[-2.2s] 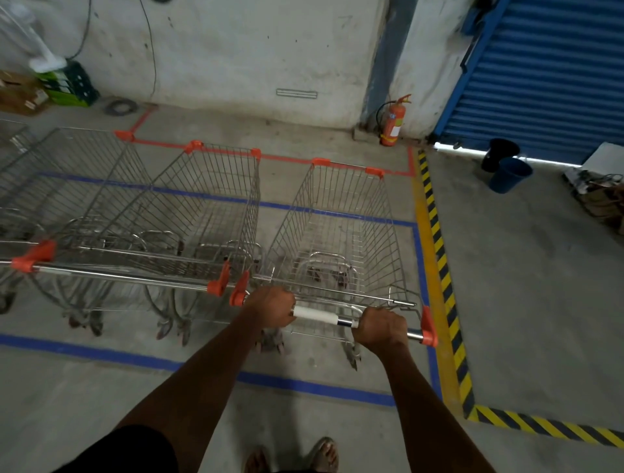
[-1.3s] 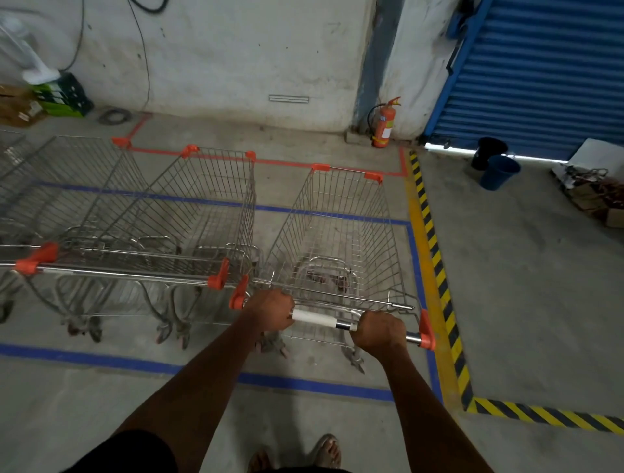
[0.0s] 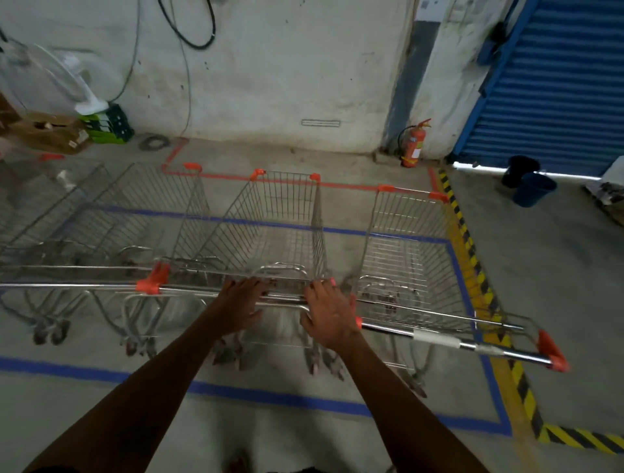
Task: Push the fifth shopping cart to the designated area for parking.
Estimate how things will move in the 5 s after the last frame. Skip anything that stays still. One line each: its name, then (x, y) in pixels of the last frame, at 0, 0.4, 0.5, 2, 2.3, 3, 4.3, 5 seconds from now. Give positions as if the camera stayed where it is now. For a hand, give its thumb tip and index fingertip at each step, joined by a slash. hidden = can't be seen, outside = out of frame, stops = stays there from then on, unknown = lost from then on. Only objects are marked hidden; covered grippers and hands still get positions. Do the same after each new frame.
wire shopping cart with orange trim: (270, 239) (273, 242) (272, 241) (286, 249) (289, 249) (310, 240) stops
wire shopping cart with orange trim: (132, 226) (132, 226) (132, 226) (132, 226) (132, 226) (144, 232) (163, 234) (170, 234)
wire shopping cart with orange trim: (34, 215) (34, 215) (34, 215) (34, 215) (34, 215) (34, 215) (34, 215) (13, 219)
left hand: (263, 314)/(268, 289) (236, 303)/(237, 293) (239, 305)/(240, 297) (228, 315)/(228, 294) (156, 318)/(150, 286) (48, 289)/(63, 278) (54, 298)/(61, 289) outside
right hand: (302, 311)/(306, 290) (273, 300)/(293, 296) (272, 303)/(295, 301) (280, 302)/(290, 306) (207, 292)/(220, 289) (73, 286)/(94, 278) (68, 296)/(102, 296) outside

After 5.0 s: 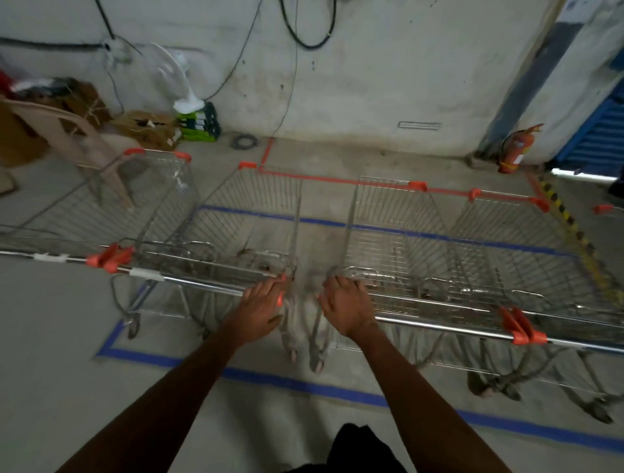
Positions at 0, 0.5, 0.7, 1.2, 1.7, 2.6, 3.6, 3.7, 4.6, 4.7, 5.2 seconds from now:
wire shopping cart with orange trim: (244, 232) (247, 235) (246, 234) (244, 231) (259, 237) (259, 235) (238, 227) stops
wire shopping cart with orange trim: (117, 210) (117, 210) (117, 210) (117, 210) (117, 210) (117, 210) (147, 221) (148, 222) (160, 228) stops
left hand: (282, 318)/(282, 283) (236, 294)/(232, 292) (227, 295)/(223, 291) (184, 292)/(185, 287) (210, 299)/(207, 296) (168, 292)/(168, 266) (37, 263)/(36, 260) (38, 264)/(38, 262) (49, 274)/(50, 269) stops
right hand: (321, 294)/(327, 287) (240, 297)/(245, 286) (224, 294)/(233, 286) (206, 293)/(239, 301) (238, 302)/(269, 307) (203, 267)/(218, 271) (25, 253)/(71, 263) (27, 256)/(72, 264) (36, 268)/(79, 278) (38, 270)/(81, 279) (33, 266)/(77, 276)

